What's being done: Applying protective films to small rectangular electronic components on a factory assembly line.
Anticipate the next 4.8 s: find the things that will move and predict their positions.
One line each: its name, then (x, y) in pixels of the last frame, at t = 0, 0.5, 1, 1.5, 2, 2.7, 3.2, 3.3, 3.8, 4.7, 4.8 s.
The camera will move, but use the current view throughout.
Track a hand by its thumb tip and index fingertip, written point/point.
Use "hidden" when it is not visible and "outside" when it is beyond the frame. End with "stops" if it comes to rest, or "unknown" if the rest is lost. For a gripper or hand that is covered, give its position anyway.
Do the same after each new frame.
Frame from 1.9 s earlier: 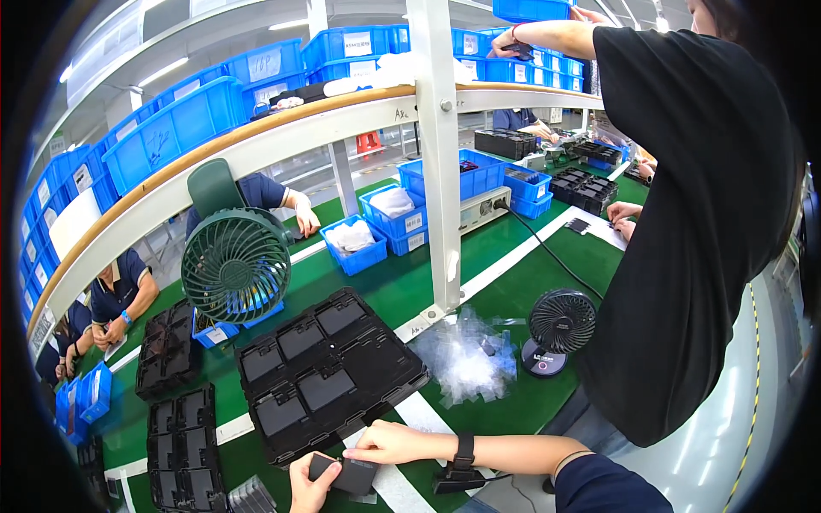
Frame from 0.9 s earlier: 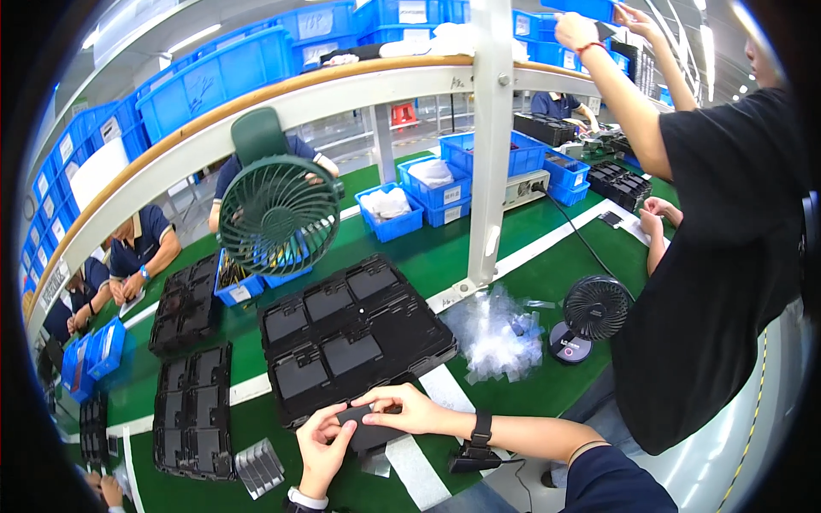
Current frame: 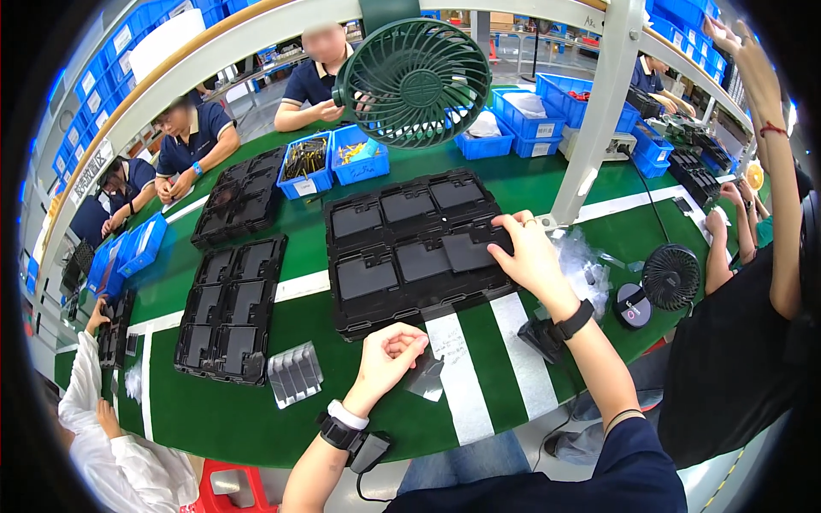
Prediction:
flat black rectangular battery: (422, 260) (422, 260) (422, 260) (422, 260) (422, 260) (422, 260) (422, 260) (424, 256) (438, 334) (432, 339) (432, 338)
clear film sheet with black stickers: (426, 377) (426, 377) (432, 375) (444, 352) (450, 361) (449, 366) (447, 378) stops
left hand: (423, 341)/(423, 338) (426, 344)/(425, 341) (430, 370)/(434, 351) (435, 357)/(426, 345) (443, 367)/(442, 362) (436, 368)/(432, 354) (439, 377)/(443, 361) (441, 376)/(445, 361) (422, 339)/(415, 320) (422, 343)/(420, 332) (424, 343)/(420, 329)
right hand: (491, 249)/(497, 223) (487, 265)/(489, 242) (509, 256)/(502, 237) (459, 349)/(448, 323) (453, 361)/(451, 351) (549, 265)/(555, 260) (438, 273)/(445, 239) (437, 272)/(442, 243) (446, 343)/(444, 327) (444, 337)/(446, 327) (444, 336)/(448, 325)

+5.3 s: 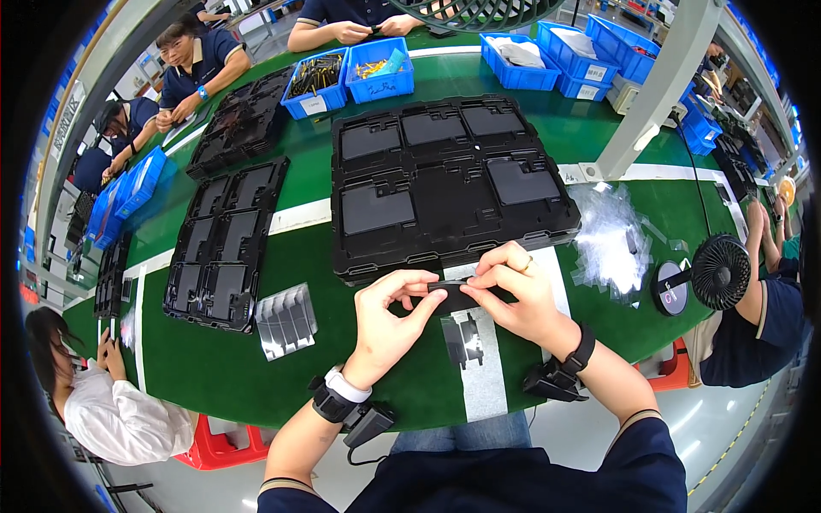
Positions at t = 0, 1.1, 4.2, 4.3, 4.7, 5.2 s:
flat black rectangular battery: (452, 295) (449, 287) (456, 295) (457, 294) (441, 293) (439, 278)
right hand: (468, 290)/(480, 286) (466, 305)/(458, 291) (447, 291)/(454, 284) (446, 291)/(451, 283) (446, 286)/(447, 277) (442, 278)/(443, 269)

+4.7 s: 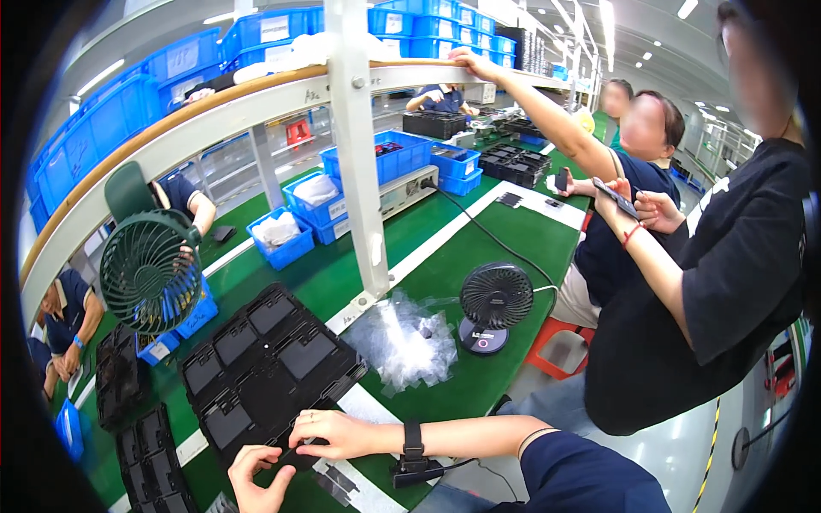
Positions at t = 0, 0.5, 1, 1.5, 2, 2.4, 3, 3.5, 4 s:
flat black rectangular battery: (298, 459) (292, 450) (289, 454) (288, 455) (291, 452) (295, 456) (317, 442) (321, 440) (322, 428)
left hand: (285, 466)/(276, 454) (279, 453)/(274, 449) (273, 451)/(269, 446) (273, 450)/(269, 445) (274, 450)/(272, 445) (284, 454)/(281, 450) (298, 441)/(296, 436) (302, 438)/(301, 434) (312, 439)/(302, 429)
right hand: (301, 453)/(298, 446) (295, 448)/(293, 441) (290, 445)/(293, 439) (290, 444)/(294, 438) (291, 441)/(295, 438) (300, 446)/(300, 439) (317, 427)/(317, 422) (323, 421)/(326, 418) (330, 422)/(315, 402)

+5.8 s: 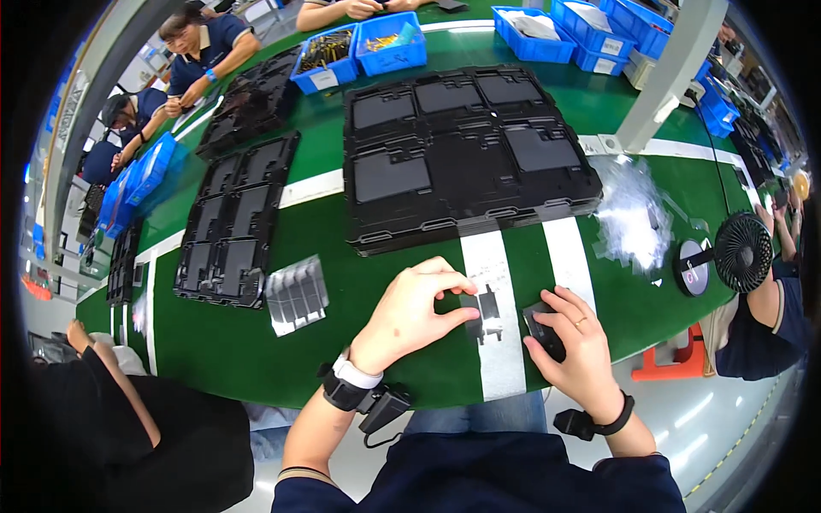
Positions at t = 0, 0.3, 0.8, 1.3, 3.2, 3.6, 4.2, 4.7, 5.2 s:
flat black rectangular battery: (548, 330) (552, 332) (534, 341) (533, 343) (458, 267) (460, 290) (465, 282) (478, 270) (473, 287)
clear film sheet with black stickers: (481, 315) (484, 323) (492, 331) (489, 331) (463, 240) (469, 253) (480, 254) (484, 256) (478, 272)
left hand: (474, 312)/(474, 290) (476, 325)/(478, 301) (484, 339)/(482, 314) (485, 342)/(484, 316) (450, 268)/(438, 251) (454, 282)/(445, 266) (455, 273)/(451, 263) (459, 278)/(460, 263) (460, 281)/(456, 276)
right hand: (532, 341)/(542, 321) (543, 369)/(544, 323) (530, 385)/(518, 335) (531, 388)/(519, 339) (491, 250)/(487, 243) (491, 254)/(489, 260) (477, 284)/(470, 269) (478, 278)/(473, 265) (477, 294)/(469, 279)

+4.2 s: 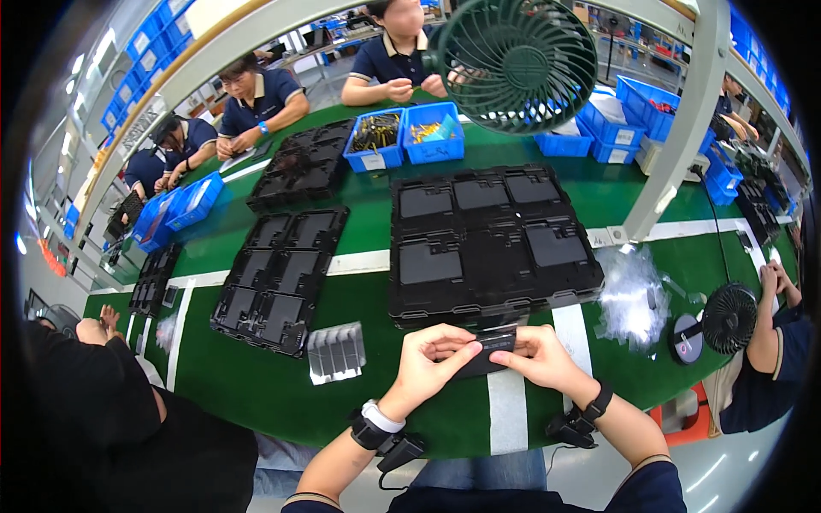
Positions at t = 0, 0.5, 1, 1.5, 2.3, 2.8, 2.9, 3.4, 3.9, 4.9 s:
flat black rectangular battery: (482, 355) (492, 347) (487, 362) (462, 343) (475, 349) (472, 348) (472, 348) (473, 367) (486, 382) (485, 344)
clear film sheet with black stickers: (496, 333) (499, 336) (494, 348) (503, 317) (475, 384) stops
left hand: (475, 347)/(472, 339) (478, 352)/(480, 340) (478, 355)/(475, 350) (472, 339)/(468, 333) (470, 343)/(468, 338) (471, 341)/(468, 339) (470, 340)/(467, 338) (474, 355)/(464, 358) (480, 357)/(481, 359) (460, 331)/(468, 334)
right hand: (492, 358)/(487, 345) (494, 353)/(490, 342) (491, 366)/(486, 353) (525, 324)/(526, 322) (508, 348)/(501, 325) (505, 352)/(503, 331) (505, 351)/(502, 331) (495, 359)/(513, 362) (502, 372)/(491, 358) (509, 331)/(503, 343)

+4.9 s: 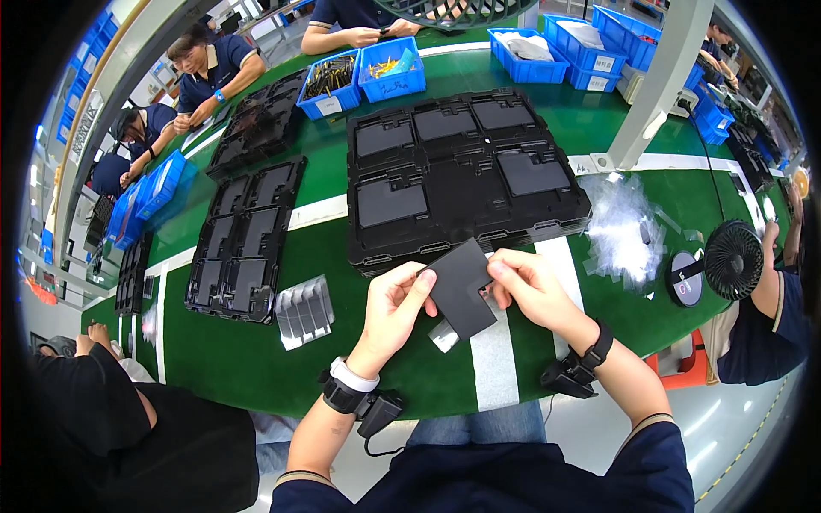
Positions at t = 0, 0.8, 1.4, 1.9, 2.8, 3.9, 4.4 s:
flat black rectangular battery: (460, 287) (463, 182) stops
flat black rectangular battery: (391, 201) (391, 201) (391, 201) (391, 201) (391, 201) (392, 200) (386, 225)
clear film sheet with black stickers: (445, 335) (447, 329) (454, 325) (468, 303) (472, 295) (476, 330) (477, 327)
left hand: (432, 274)/(442, 278) (456, 302)/(463, 289) (461, 319)/(471, 299) (461, 305)/(464, 292) (452, 289)/(450, 286) (472, 326)/(468, 312) (449, 288)/(427, 294)
right hand: (488, 272)/(483, 285) (491, 186)/(494, 173) (499, 268)/(495, 263) (494, 286)/(490, 279) (526, 281)/(524, 277) (419, 214)/(426, 182) (408, 231)/(410, 214)

